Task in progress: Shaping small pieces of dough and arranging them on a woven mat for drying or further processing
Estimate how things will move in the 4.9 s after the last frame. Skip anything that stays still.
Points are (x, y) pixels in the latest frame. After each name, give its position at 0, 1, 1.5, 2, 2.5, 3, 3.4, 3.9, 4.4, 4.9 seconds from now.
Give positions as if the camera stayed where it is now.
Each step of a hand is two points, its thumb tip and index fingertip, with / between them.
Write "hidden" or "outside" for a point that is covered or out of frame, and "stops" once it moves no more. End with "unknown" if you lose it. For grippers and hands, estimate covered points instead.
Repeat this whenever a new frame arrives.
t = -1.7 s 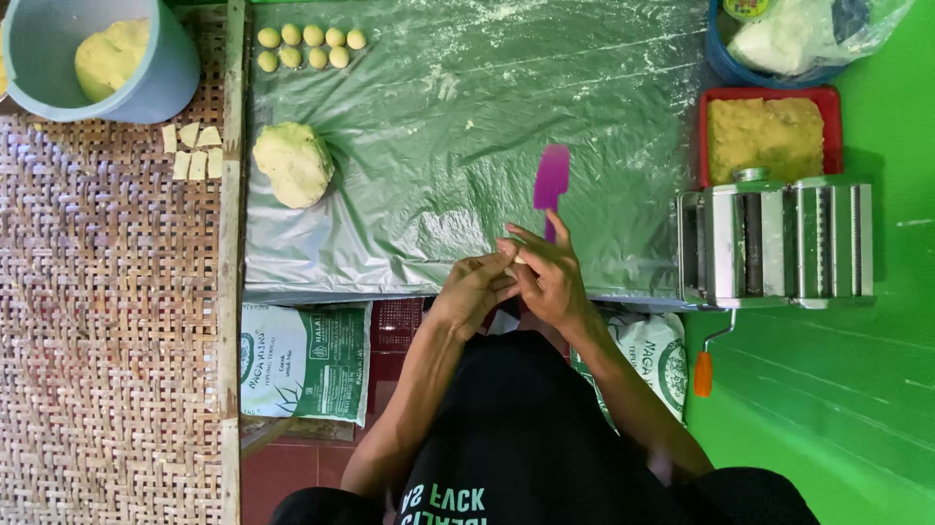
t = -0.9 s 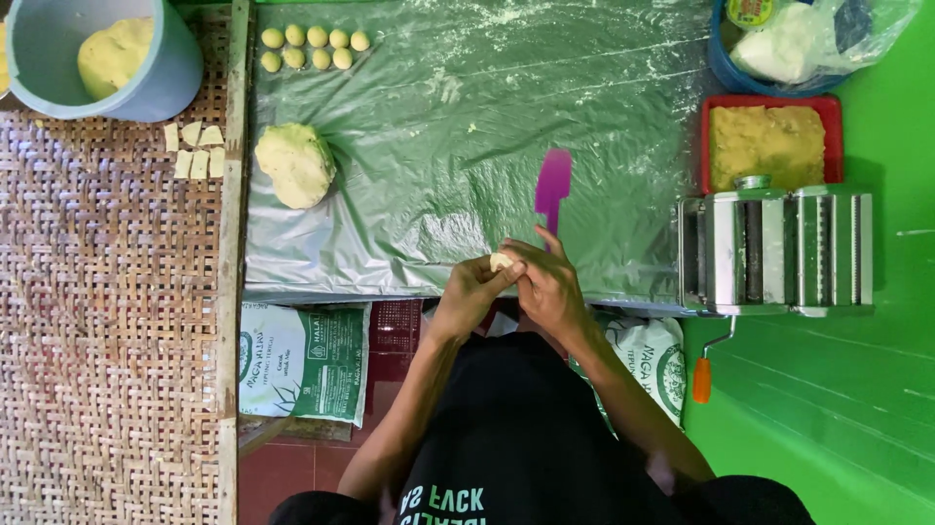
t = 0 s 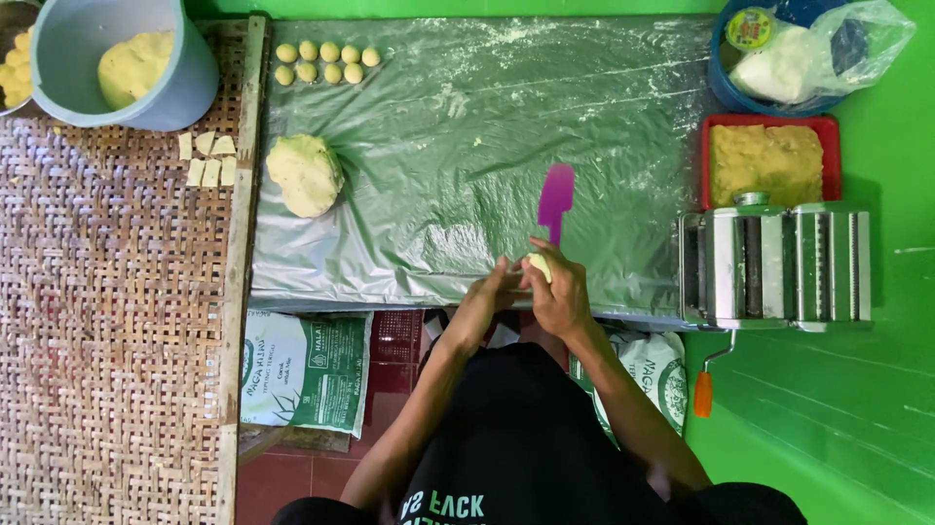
small pale yellow dough piece: (539, 265) hidden hidden hidden (487, 244) (480, 250) (478, 244) (467, 245) (473, 248) (470, 252)
left hand: (508, 247)/(525, 269) (496, 251)/(519, 248) (546, 248)/(536, 231) (458, 223)/(486, 270) (502, 247)/(501, 248) (499, 257)/(506, 251) (481, 237)/(486, 234) (480, 236)/(485, 242) (495, 265)/(494, 264) (493, 269)/(499, 266)
right hand: (526, 258)/(523, 275) (559, 248)/(537, 295) (553, 239)/(542, 214) (523, 252)/(504, 229) (481, 281)/(477, 227) (479, 249)/(468, 242) (466, 262)/(466, 212) (451, 271)/(454, 217) (462, 254)/(453, 229) (457, 259)/(452, 231)

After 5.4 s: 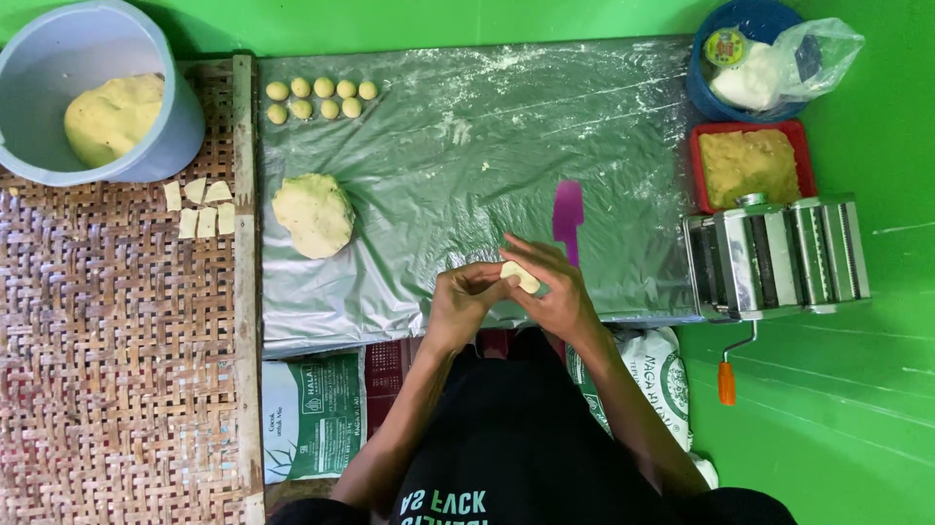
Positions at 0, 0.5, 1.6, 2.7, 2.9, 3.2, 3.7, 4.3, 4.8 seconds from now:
small pale yellow dough piece: (520, 276) (512, 275) (521, 288) (521, 293) (531, 293) (563, 300) (676, 326) (752, 350) (758, 277)
left hand: (521, 284)/(513, 270) (533, 295)/(516, 271) (527, 291)/(529, 290) (528, 303)/(530, 303) (536, 303)/(533, 298) (570, 299)/(570, 303) (683, 337)/(671, 333) (753, 359)/(739, 355) (727, 293)/(735, 265)
right hand: (504, 280)/(500, 251) (513, 283)/(504, 258) (508, 297)/(497, 264) (509, 300)/(497, 268) (518, 297)/(509, 270) (547, 306)/(544, 275) (669, 331)/(676, 298) (756, 363)/(756, 336) (746, 286)/(766, 259)

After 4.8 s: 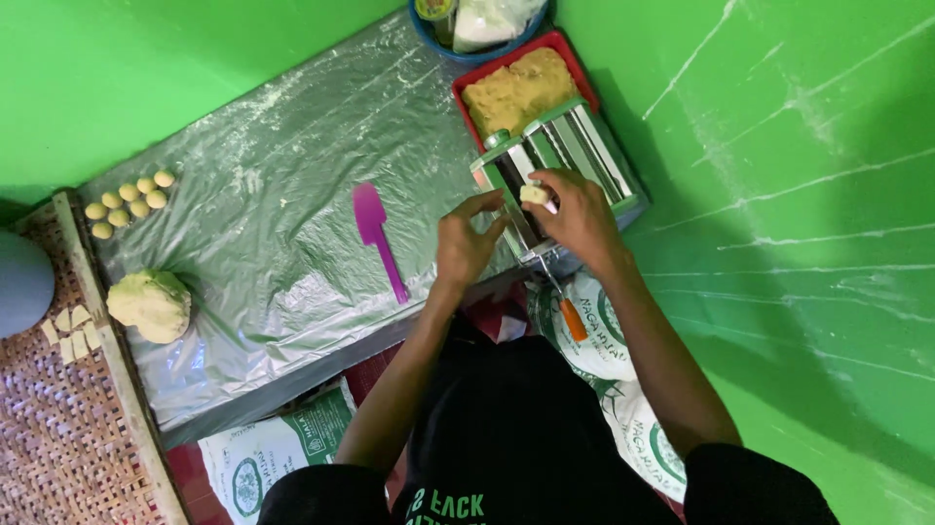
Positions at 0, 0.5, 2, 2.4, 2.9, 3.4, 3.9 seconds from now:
small pale yellow dough piece: (533, 194) (515, 190) (531, 179) (528, 182) stops
pasta machine crank with orange handle: (573, 319) (573, 319) (533, 327) (554, 326) (639, 291) (597, 280) (551, 306)
left hand: (507, 222)/(500, 193) (510, 206)/(502, 168) (532, 190)/(529, 174) (532, 189)/(527, 174) (529, 199)/(524, 181) (539, 192)/(539, 178) (536, 194)/(534, 179)
right hand: (530, 206)/(528, 175) (521, 201)/(510, 181) (514, 325)/(524, 335) (542, 327)/(549, 351) (613, 285)/(623, 290) (586, 276)/(590, 292) (539, 300)/(538, 320)

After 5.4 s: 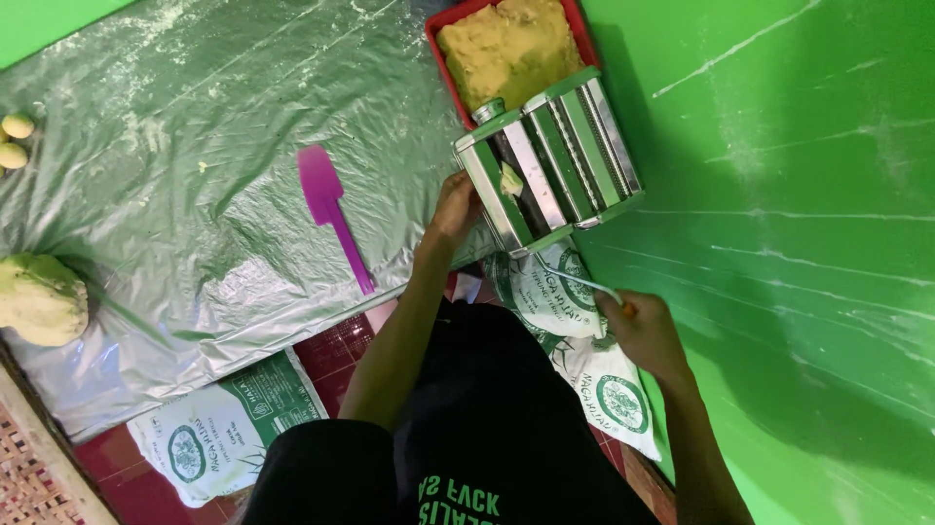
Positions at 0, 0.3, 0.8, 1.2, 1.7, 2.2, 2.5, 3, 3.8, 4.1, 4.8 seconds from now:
small pale yellow dough piece: (510, 179) (515, 175) (507, 181) (493, 189) (488, 195) (490, 196) (484, 196) (481, 196) (485, 196) (468, 210) (445, 251)
pasta machine crank with orange handle: (627, 308) (620, 276) (534, 303) (531, 345) (657, 304) (576, 280) (526, 320) (627, 322) (585, 284) (588, 329) (588, 329)
left hand: (486, 166)/(492, 173) (485, 181)/(489, 179) (489, 181)/(491, 179) (486, 183)/(488, 182) (483, 191)/(485, 190) (484, 192)/(486, 191) (477, 196)/(477, 194) (469, 197)/(470, 194) (459, 206)/(458, 202) (450, 227)/(449, 217) (401, 274)/(409, 264)
right hand: (599, 299)/(625, 333) (607, 265)/(617, 294) (526, 285)/(534, 319) (508, 343)/(535, 369) (622, 292)/(644, 327) (565, 275)/(566, 297) (509, 316)/(526, 341) (603, 311)/(619, 344) (556, 272)/(576, 285) (580, 283)/(578, 289) (482, 225)/(481, 222)

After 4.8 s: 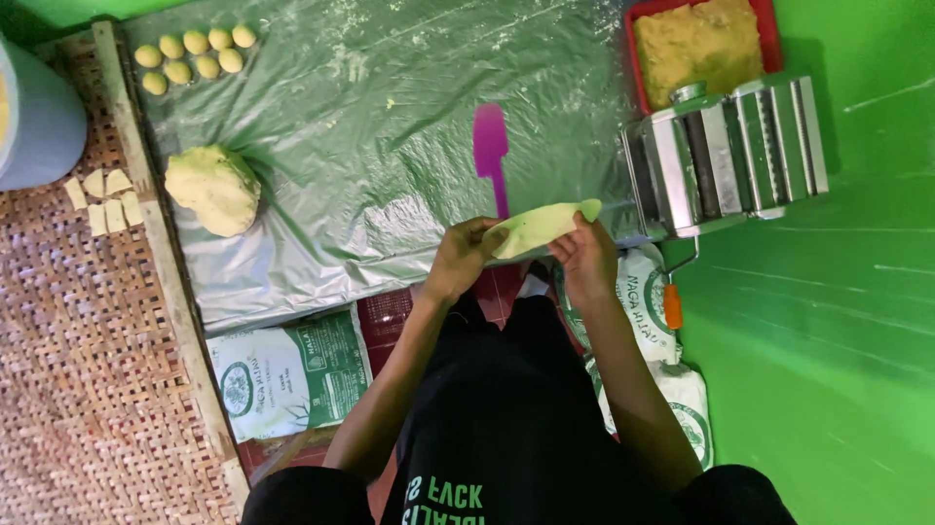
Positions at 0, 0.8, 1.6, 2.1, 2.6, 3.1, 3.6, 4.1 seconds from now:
small pale yellow dough piece: (541, 227) (479, 245) (475, 250) (466, 238) (439, 226) (459, 224) (521, 255) (599, 276)
left hand: (505, 235)/(509, 230) (487, 240)/(487, 230) (462, 262)/(473, 236) (447, 243)/(454, 223) (439, 236)/(445, 205) (450, 225)/(456, 210) (512, 254)/(501, 217) (586, 267)/(572, 239)
right hand: (578, 212)/(571, 212) (483, 260)/(487, 259) (505, 233)/(502, 227) (476, 243)/(481, 217) (455, 253)/(431, 226) (461, 241)/(479, 220) (518, 269)/(531, 236) (592, 297)/(596, 256)

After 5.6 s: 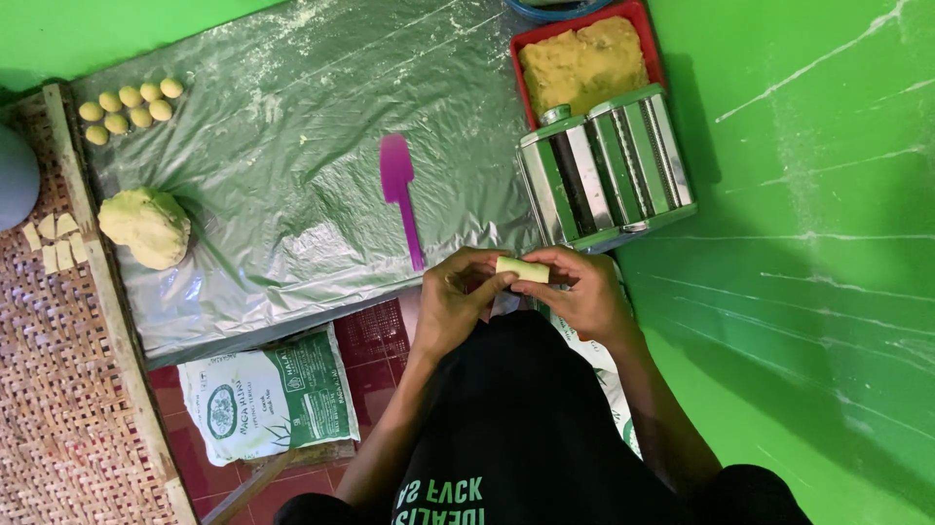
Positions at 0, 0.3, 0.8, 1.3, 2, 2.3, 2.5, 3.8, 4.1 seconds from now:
small pale yellow dough piece: (523, 270) (522, 267) (525, 264) (523, 263) (539, 253) (553, 230) (581, 186) (571, 157) (568, 150)
pasta machine crank with orange handle: (577, 315) (577, 315) (577, 315) (577, 315) (577, 315) (577, 315) (577, 315) (573, 306) (539, 316)
left hand: (519, 282)/(506, 259) (514, 281)/(501, 247) (527, 284)/(516, 250) (529, 290)/(517, 247) (535, 265)/(528, 240) (540, 245)/(528, 208) (540, 208)/(538, 185) (574, 174)/(576, 147) (572, 169)/(572, 143)
right hand: (520, 289)/(524, 261) (520, 286)/(524, 260) (524, 287)/(522, 257) (532, 282)/(530, 255) (541, 272)/(541, 243) (557, 241)/(567, 213) (582, 194)/(591, 179) (554, 307)/(571, 305) (522, 317)/(535, 329)

